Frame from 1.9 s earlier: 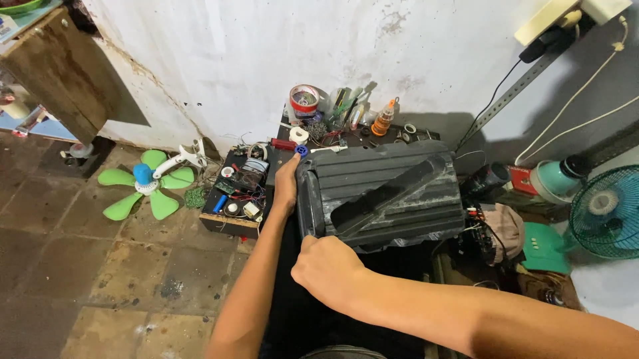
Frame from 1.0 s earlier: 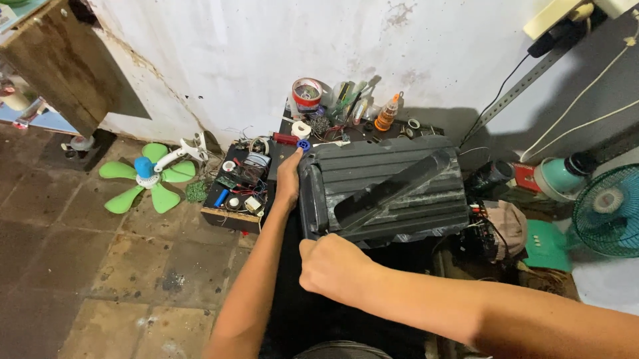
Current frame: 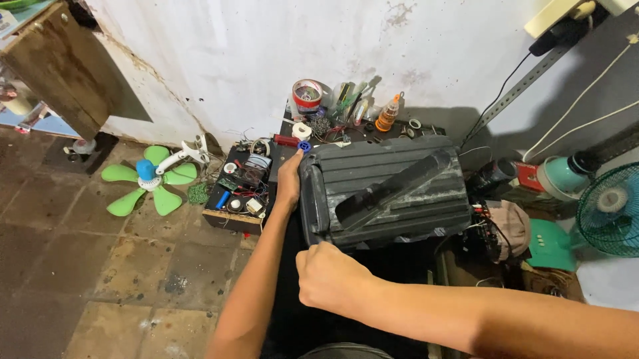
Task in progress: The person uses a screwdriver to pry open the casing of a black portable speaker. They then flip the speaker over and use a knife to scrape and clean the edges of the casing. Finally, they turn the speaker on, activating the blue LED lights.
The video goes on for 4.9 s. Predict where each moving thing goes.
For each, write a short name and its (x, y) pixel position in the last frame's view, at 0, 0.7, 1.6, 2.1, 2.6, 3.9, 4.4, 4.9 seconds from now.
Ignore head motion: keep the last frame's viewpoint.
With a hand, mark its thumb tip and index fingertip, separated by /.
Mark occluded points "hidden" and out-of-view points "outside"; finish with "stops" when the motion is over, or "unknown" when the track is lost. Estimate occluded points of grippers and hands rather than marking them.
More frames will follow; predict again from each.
black portable speaker: (385, 193) (385, 194) (384, 194) (383, 195) (382, 199) (360, 216) (352, 212) (345, 209)
screwdriver: (319, 239) hidden (317, 243) (317, 241) hidden hidden (431, 176) (436, 180)
right hand: (336, 269)/(333, 287) (334, 267)/(325, 281) (335, 276)/(329, 292) (332, 276)/(324, 287) (323, 270)/(327, 269) (428, 178)/(424, 170) (427, 192)/(431, 186) (432, 185)/(437, 188)

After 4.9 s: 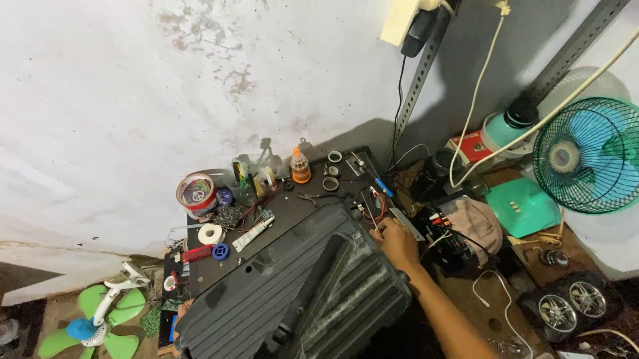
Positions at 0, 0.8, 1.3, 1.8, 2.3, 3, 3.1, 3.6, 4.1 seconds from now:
black portable speaker: (298, 291) (311, 299) (265, 297) (274, 230) (288, 219) (276, 238) (277, 236) (277, 239) (275, 241)
left hand: (213, 348)/(224, 338) (195, 307)/(199, 296) outside/(145, 300) (186, 277)/(149, 249) (196, 256)/(167, 233) (261, 308)/(226, 284) stops
right hand: (372, 233)/(380, 231) (419, 298)/(400, 275) (373, 238)/(357, 239) (343, 237)/(349, 224) (356, 229)/(356, 231) (323, 239)/(322, 225) (324, 232)/(318, 224) (317, 231)/(327, 227) (317, 236)/(325, 233)

